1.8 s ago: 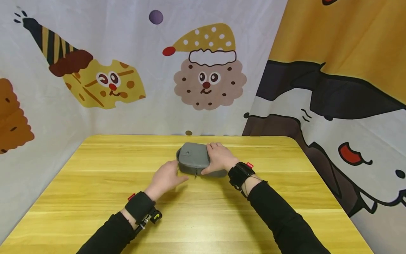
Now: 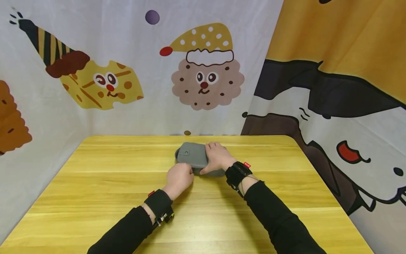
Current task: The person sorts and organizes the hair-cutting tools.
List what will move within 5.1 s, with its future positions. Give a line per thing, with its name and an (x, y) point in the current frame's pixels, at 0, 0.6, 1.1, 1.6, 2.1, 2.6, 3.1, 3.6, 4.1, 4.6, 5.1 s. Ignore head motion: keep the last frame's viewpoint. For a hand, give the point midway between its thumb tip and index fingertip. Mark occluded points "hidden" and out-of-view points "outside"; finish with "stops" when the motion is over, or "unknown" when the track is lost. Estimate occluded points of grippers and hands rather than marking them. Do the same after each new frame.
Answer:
left hand: (190, 177) (191, 174) (190, 174) (189, 174) (185, 173) (177, 170) (172, 167) (170, 161) (171, 156) (172, 151) (173, 154)

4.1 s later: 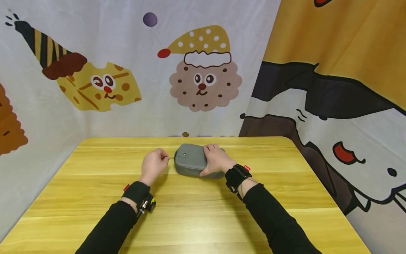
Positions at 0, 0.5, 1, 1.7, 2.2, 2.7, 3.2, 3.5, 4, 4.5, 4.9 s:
gray zippered tool case: (200, 161) (200, 161) (202, 162) (205, 167) stops
left hand: (169, 158) (170, 153) (171, 155) (174, 168) (175, 168) (174, 166) (174, 161) (175, 158) (178, 154) (181, 153) (183, 152)
right hand: (202, 160) (202, 161) (204, 161) (208, 165) stops

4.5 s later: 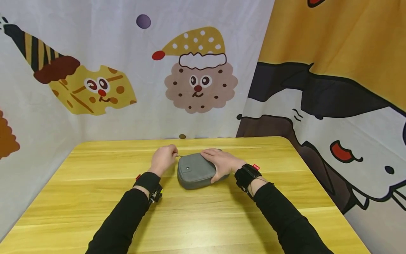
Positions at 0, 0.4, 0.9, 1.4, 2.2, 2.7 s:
gray zippered tool case: (204, 169) (203, 170) (203, 170) (203, 170) (201, 166) (201, 160)
left hand: (178, 155) (180, 154) (180, 153) (179, 157) (173, 160) (167, 164)

